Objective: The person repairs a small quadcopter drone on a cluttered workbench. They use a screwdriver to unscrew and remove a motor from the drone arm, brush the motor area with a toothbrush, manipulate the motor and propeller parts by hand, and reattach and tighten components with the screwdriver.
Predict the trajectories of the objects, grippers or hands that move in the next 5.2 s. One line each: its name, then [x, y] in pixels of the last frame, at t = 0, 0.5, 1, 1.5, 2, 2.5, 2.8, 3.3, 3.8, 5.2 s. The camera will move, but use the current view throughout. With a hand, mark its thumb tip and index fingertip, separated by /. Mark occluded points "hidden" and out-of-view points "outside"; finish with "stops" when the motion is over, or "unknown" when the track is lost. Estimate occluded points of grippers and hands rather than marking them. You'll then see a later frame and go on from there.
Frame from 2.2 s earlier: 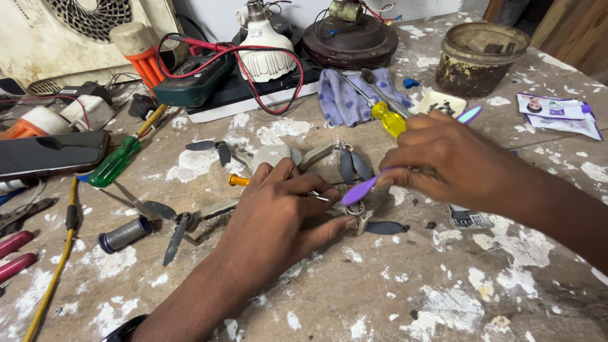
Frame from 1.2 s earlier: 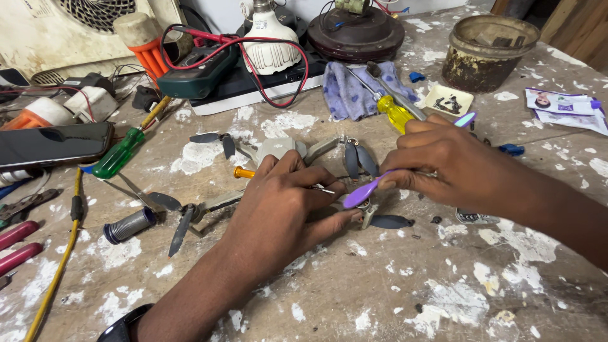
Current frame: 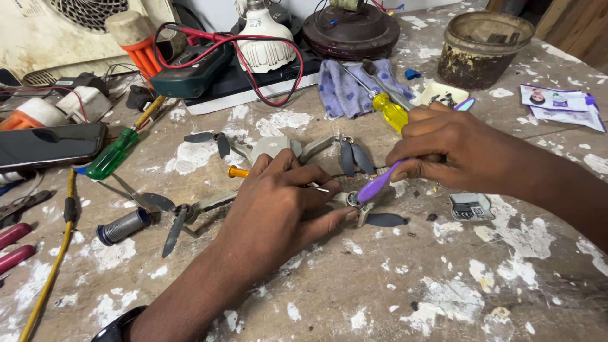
purple and teal toothbrush: [416, 151] [415, 149] [416, 143] [432, 117] [420, 122] [418, 133] stops
orange precision screwdriver: [275, 181] [274, 180] [275, 181] [275, 181] [271, 181] [270, 179] [270, 179] [269, 179] [269, 179] [292, 142]
dark grey propeller blade: [386, 219] [386, 219] [386, 219] [386, 219] [386, 219] [386, 219] [386, 219] [386, 219] [383, 218] [338, 188]
left hand: [346, 226]/[333, 201] [344, 225]/[330, 203] [346, 225]/[333, 203] [349, 225]/[336, 205] [345, 225]/[337, 197] [345, 227]/[332, 200] [346, 227]/[334, 197] [346, 223]/[335, 195] [346, 223]/[334, 193] [321, 173]/[302, 181]
right hand: [396, 180]/[388, 167] [397, 178]/[389, 165] [394, 177]/[390, 160] [422, 126]/[412, 110] [419, 132]/[403, 126] [429, 219]/[414, 212] [425, 242]/[414, 236] [429, 219]/[423, 215] [410, 232]/[400, 213] [426, 244]/[411, 236]

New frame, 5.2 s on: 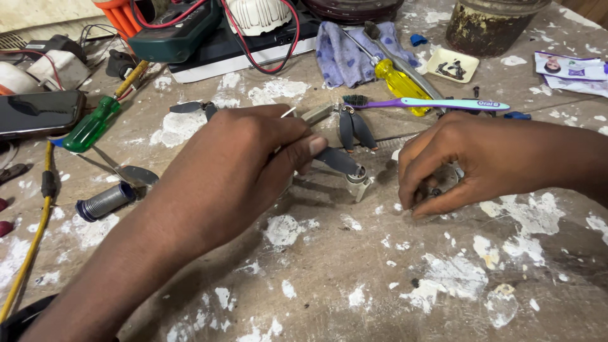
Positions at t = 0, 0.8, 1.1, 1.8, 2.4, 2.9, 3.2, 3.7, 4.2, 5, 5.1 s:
dark grey propeller blade: [337, 161] [334, 164] [335, 166] [335, 169] stops
left hand: [318, 145]/[298, 155] [316, 147]/[297, 185] [315, 151]/[296, 186] [320, 159]/[300, 182] [322, 161]/[299, 182] [324, 161]/[299, 186] [324, 161]/[300, 187] [323, 162]/[299, 188] [319, 159]/[297, 187] [325, 166]/[302, 187] [323, 168]/[305, 184]
right hand: [425, 221]/[410, 213] [428, 218]/[420, 209] [429, 215]/[417, 208] [422, 218]/[413, 211] [377, 166]/[367, 157] [374, 173]/[363, 156] [375, 173]/[364, 157] [375, 172]/[367, 157] [376, 177]/[367, 163] stops

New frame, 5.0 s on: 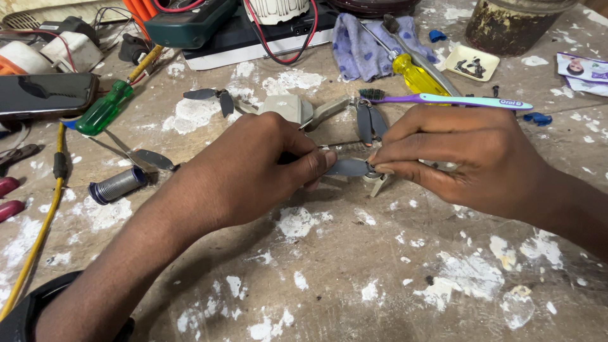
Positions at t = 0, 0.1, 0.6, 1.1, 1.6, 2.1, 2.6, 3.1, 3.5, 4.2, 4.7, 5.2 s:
orange precision screwdriver: hidden hidden hidden hidden [331, 149] [326, 150] [295, 146] [296, 145] [335, 153] [367, 129] [349, 143] [349, 139]
dark grey propeller blade: [347, 167] [347, 168] [347, 168] [347, 166] [355, 171] [360, 173] [361, 171] [360, 170] stops
left hand: [337, 161]/[311, 180] [335, 163]/[315, 178] [330, 165]/[311, 182] [358, 181]/[341, 158] [344, 191]/[350, 170] [342, 191]/[344, 173] [334, 183]/[340, 170] [338, 182]/[345, 176] [336, 186]/[336, 179] [342, 182]/[333, 167] [350, 187]/[345, 169] [342, 185]/[351, 159]
right hand: [388, 175]/[379, 162] [389, 177]/[380, 164] [399, 181]/[386, 172] [391, 179]/[376, 170] [382, 183]/[384, 167] [385, 184]/[382, 169] [386, 188]/[382, 163] [367, 173]/[368, 153] [384, 153]/[396, 141] [449, 91]/[445, 95] [435, 97]/[429, 103] [416, 132]/[388, 120]

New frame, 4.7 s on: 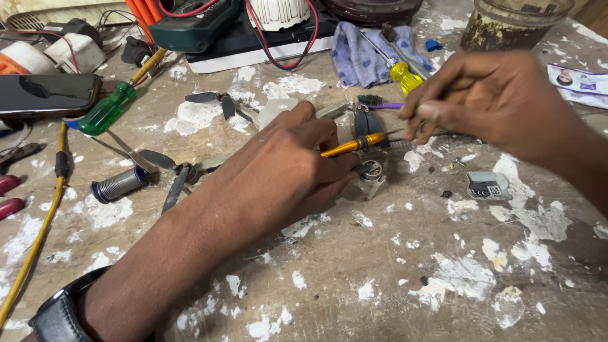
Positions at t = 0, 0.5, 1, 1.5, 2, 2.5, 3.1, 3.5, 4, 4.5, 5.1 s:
orange precision screwdriver: [347, 147] [347, 143] [396, 56] [451, 64] [438, 86] [436, 89] [434, 90] [434, 92] [443, 82] [459, 84] [447, 96]
left hand: [348, 190]/[343, 172] [340, 188]/[348, 163] [343, 187]/[346, 164] [347, 181]/[353, 158] [347, 190]/[345, 170] [346, 193]/[342, 174] [346, 192]/[339, 178] [348, 195]/[336, 184] [350, 195]/[340, 181] [349, 195]/[343, 179] [349, 193]/[347, 173]
right hand: [431, 104]/[426, 110] [413, 137]/[386, 125] [431, 98]/[418, 87] [440, 110]/[426, 96] [431, 95]/[408, 132] [429, 100]/[407, 138] [425, 99]/[402, 136] [426, 99]/[400, 136] [426, 102]/[399, 125] [443, 87]/outside [439, 93]/[455, 31]

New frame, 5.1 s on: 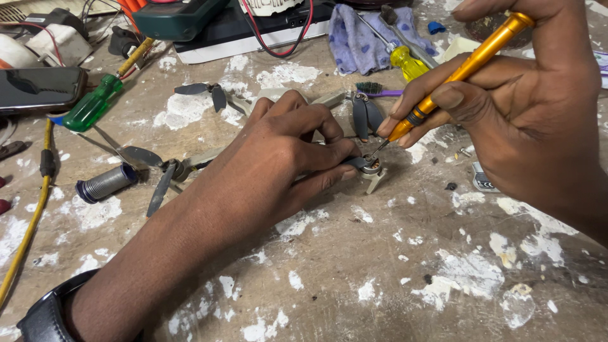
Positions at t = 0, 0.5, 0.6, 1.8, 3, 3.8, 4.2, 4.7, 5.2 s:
orange precision screwdriver: [452, 81] [448, 91] [444, 90] [408, 98] [397, 118] [389, 145] [392, 138] [398, 128] [395, 130]
left hand: [349, 186]/[347, 165] [345, 185]/[343, 164] [346, 184]/[345, 164] [353, 172]/[350, 167] [357, 178]/[356, 170] [358, 185]/[359, 168] [357, 180]/[343, 178] [356, 187]/[362, 167] [354, 185]/[355, 167]
right hand: [443, 78]/[461, 8] [425, 108]/[446, 12] [415, 107]/[437, 13] [415, 127]/[398, 91] [437, 132]/[391, 117] [466, 114]/[448, 104] [426, 153]/[408, 141] [438, 134]/[378, 127] [436, 121]/[398, 112]

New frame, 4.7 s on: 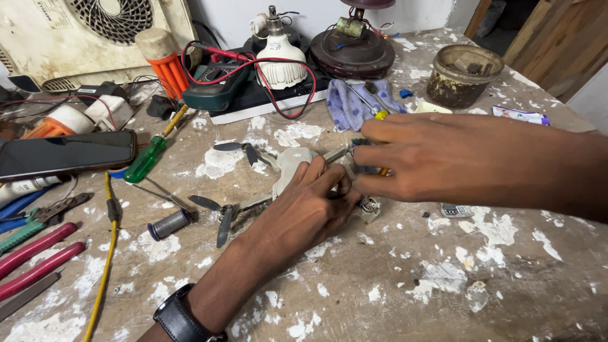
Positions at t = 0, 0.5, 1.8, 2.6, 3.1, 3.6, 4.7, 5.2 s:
orange precision screwdriver: [384, 171] [381, 171] [384, 171] hidden hidden hidden hidden [392, 137]
left hand: [354, 217]/[358, 200] [353, 215]/[352, 201] [354, 213]/[356, 203] [347, 222]/[349, 211] [347, 219]/[342, 213] [358, 232]/[340, 217] [356, 224]/[356, 203] [353, 216]/[359, 177]
right hand: [413, 175]/[369, 171] [412, 164]/[382, 158] [411, 172]/[390, 160] [420, 183]/[403, 174] [399, 179]/[408, 170] [408, 170]/[389, 172] [411, 166]/[370, 154] [403, 150]/[398, 125]

